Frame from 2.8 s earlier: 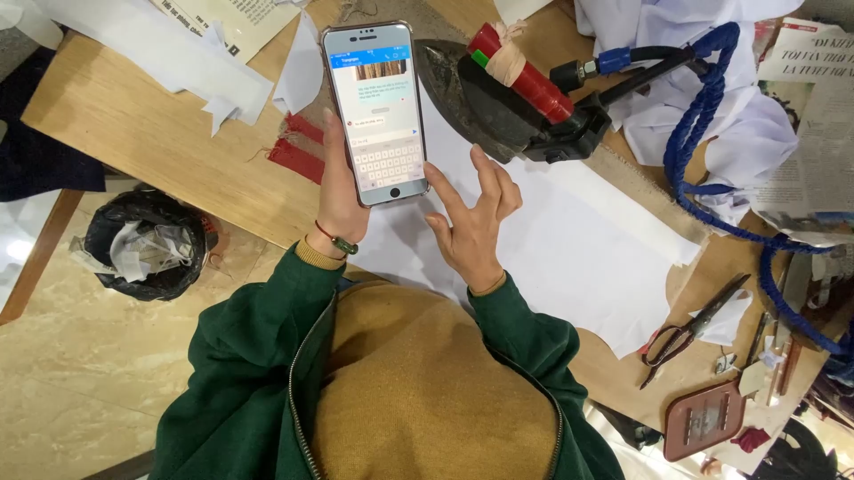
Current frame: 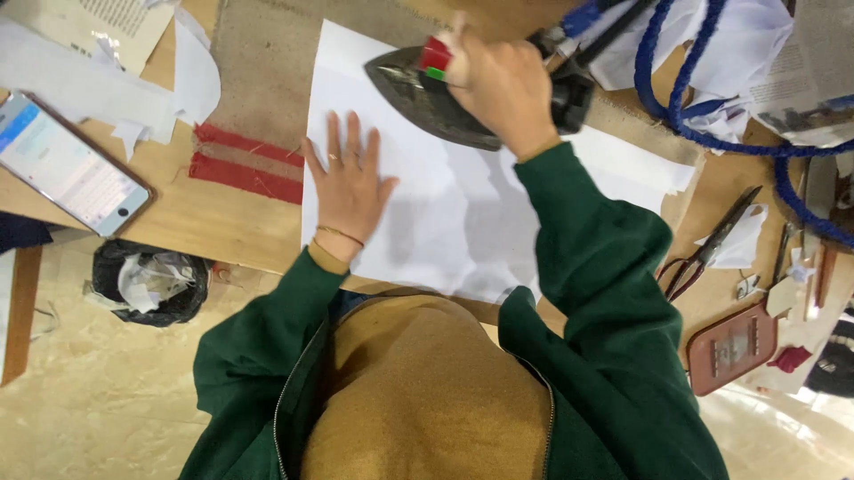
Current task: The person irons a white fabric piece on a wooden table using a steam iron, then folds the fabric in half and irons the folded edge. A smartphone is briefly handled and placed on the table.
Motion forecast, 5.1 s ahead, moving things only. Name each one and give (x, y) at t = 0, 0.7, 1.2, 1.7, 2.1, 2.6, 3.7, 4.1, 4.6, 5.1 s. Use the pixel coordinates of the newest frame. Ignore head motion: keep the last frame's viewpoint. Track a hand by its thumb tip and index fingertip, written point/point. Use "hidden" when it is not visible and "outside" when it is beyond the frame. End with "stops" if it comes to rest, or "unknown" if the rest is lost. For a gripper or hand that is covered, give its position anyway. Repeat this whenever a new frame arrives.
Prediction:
steam iron with red handle: (467, 91) (435, 77) (413, 67) (418, 69) (420, 66) (419, 64) (432, 72) (506, 112) (505, 103) (501, 101)
left hand: (397, 181)/(378, 130) (456, 209)/(444, 151) (390, 219)/(355, 178) (459, 233)/(457, 191) (409, 217)/(387, 177) (270, 220)/(208, 208) (197, 212)/(123, 215) (348, 212)/(311, 180) (159, 221)/(106, 219) (138, 220)/(103, 211)

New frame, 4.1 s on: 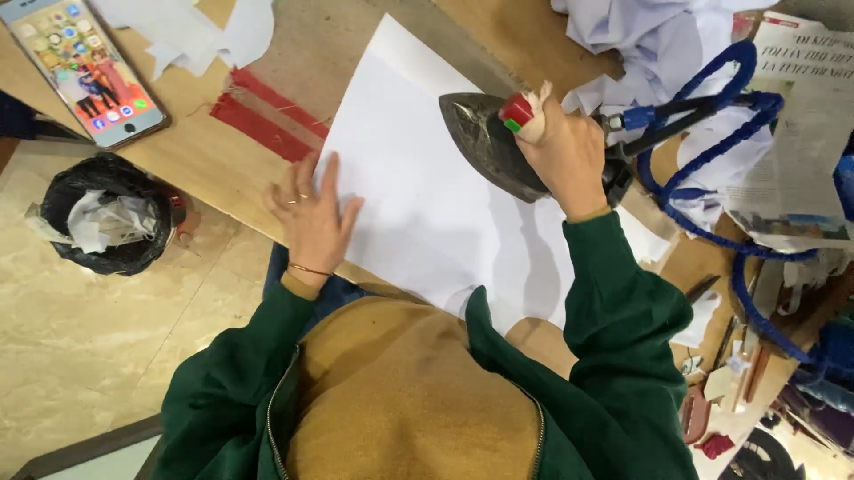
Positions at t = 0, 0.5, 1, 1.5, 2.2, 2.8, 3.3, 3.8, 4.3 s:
steam iron with red handle: (527, 144) (527, 138) (524, 134) (525, 129) (471, 83) (529, 149) (505, 128) (500, 115) (499, 113)
left hand: (355, 196)/(329, 155) (164, 150)/(111, 131) (147, 141)/(111, 121) (151, 146)/(103, 124) (387, 196)/(373, 163) (402, 206)/(389, 174) (406, 203)/(394, 174) (250, 164)/(204, 137) (11, 59)/(7, 33)
right hand: (514, 124)/(542, 108) (528, 117)/(551, 112) (523, 110)/(547, 107) (523, 107)/(546, 86) (459, 50)/(481, 26) (524, 117)/(544, 100) (493, 106)/(515, 77) (491, 80)/(515, 67) (488, 75)/(514, 74)

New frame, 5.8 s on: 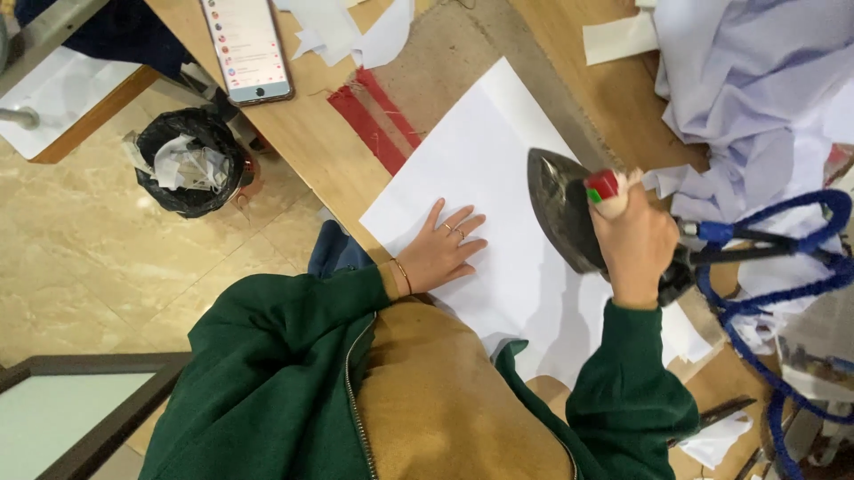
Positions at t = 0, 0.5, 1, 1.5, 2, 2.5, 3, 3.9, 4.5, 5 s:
steam iron with red handle: (596, 217) (578, 178) (570, 159) (572, 162) (579, 184) (582, 202) (585, 200) (571, 180) (558, 141) (558, 142)
left hand: (475, 270)/(484, 243) (470, 272)/(486, 250) (478, 298)/(492, 284) (483, 296)/(492, 286) (479, 291)/(489, 280) (481, 292)/(488, 281) (285, 98)/(262, 72) (460, 230)/(463, 206) (476, 269)/(479, 261) (473, 274)/(476, 265)
right hand: (591, 199)/(624, 195) (575, 159)/(605, 147) (565, 142)/(600, 120) (569, 134)/(598, 127) (570, 161)/(601, 158) (578, 190)/(608, 178) (581, 173)/(609, 179) (565, 155)/(593, 149) (553, 106)/(584, 102) (555, 107)/(587, 95)

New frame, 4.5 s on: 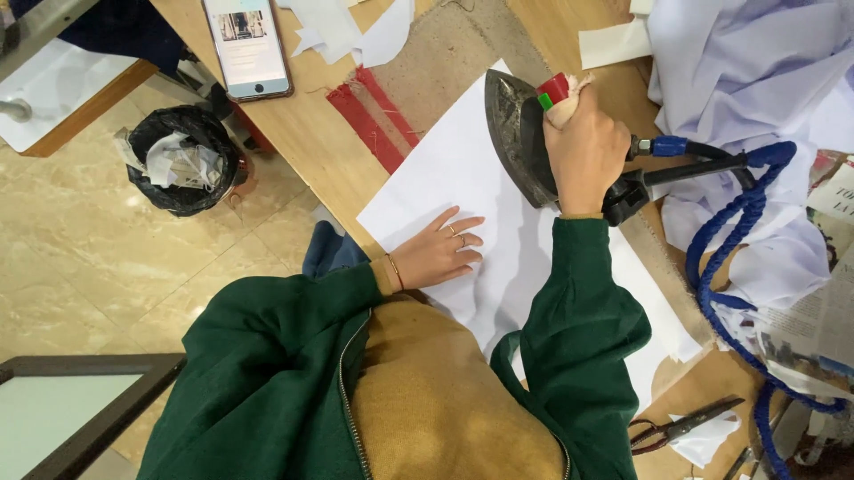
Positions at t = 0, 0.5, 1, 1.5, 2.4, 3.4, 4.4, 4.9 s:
left hand: (472, 269)/(475, 261) (469, 273)/(472, 264) (470, 270)/(475, 259) (457, 247)/(462, 240) (464, 272)/(465, 268) (469, 280)/(465, 272) (312, 82)/(198, 56) (299, 80)/(197, 44)
right hand: (550, 107)/(580, 104) (551, 109)/(583, 98) (552, 119)/(586, 97) (553, 119)/(587, 95) (553, 107)/(584, 97) (554, 117)/(587, 95) (558, 105)/(589, 93) (557, 107)/(591, 88)

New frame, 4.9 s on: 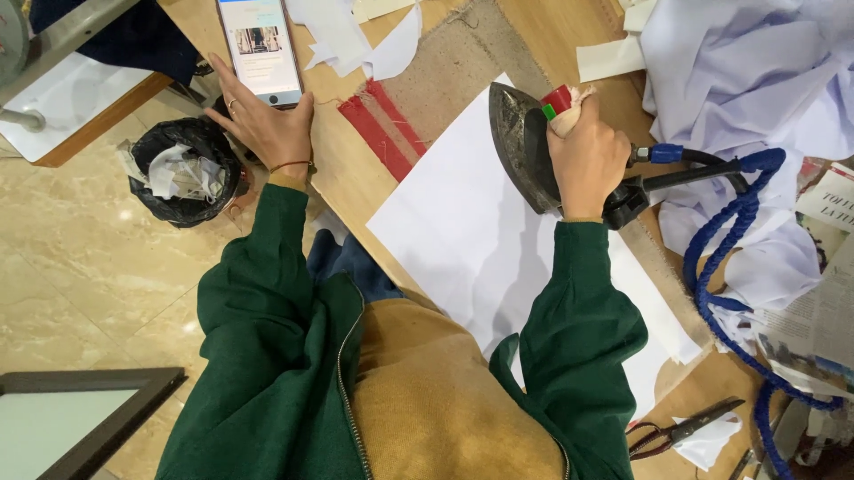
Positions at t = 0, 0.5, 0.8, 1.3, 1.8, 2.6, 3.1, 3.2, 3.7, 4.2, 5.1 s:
smartphone: (258, 44) (258, 42) (259, 38) (267, 9) outside stops
steam iron with red handle: (558, 151) (556, 150) (557, 151) (558, 151) (557, 148) (559, 149) (560, 147) (559, 148) (561, 141) (563, 144) (595, 199)
left hand: (307, 95)/(211, 60) (304, 92)/(211, 52) (307, 84)/(207, 58) (313, 52)/(208, 33) outside outside outside (401, 28)/outside (484, 272)/(499, 247) stops
right hand: (556, 120)/(587, 102) (556, 119)/(585, 102) (556, 120)/(584, 108) (555, 118)/(586, 104) (557, 118)/(583, 104) (560, 118)/(582, 119) (560, 119)/(586, 106) (557, 119)/(588, 98) (558, 117)/(589, 99) (558, 118)/(586, 111) (593, 181)/(622, 173)

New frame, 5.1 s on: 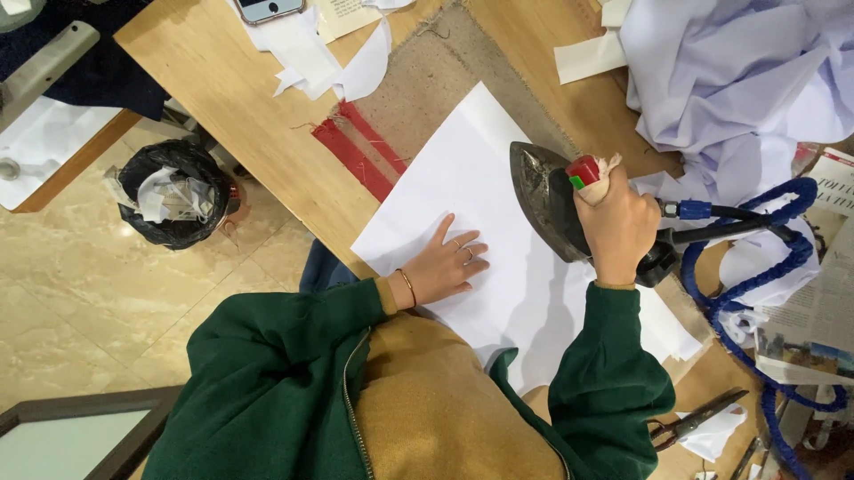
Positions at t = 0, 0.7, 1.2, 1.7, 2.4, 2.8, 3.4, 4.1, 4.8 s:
steam iron with red handle: (582, 205) (583, 204) (583, 206) (583, 206) (566, 191) (538, 159) stops
left hand: (469, 286)/(485, 264) (458, 278)/(469, 260) (457, 279)/(468, 261) (465, 279)/(473, 277) (466, 284)/(471, 286) (466, 284)/(477, 284) (467, 285)/(476, 282) (468, 285)/(477, 286) (461, 257)/(473, 258)
right hand: (579, 188)/(608, 177) (580, 190)/(610, 176) (581, 189)/(610, 176) (578, 191)/(609, 177) (563, 170)/(593, 156) (533, 138)/(563, 115) stops

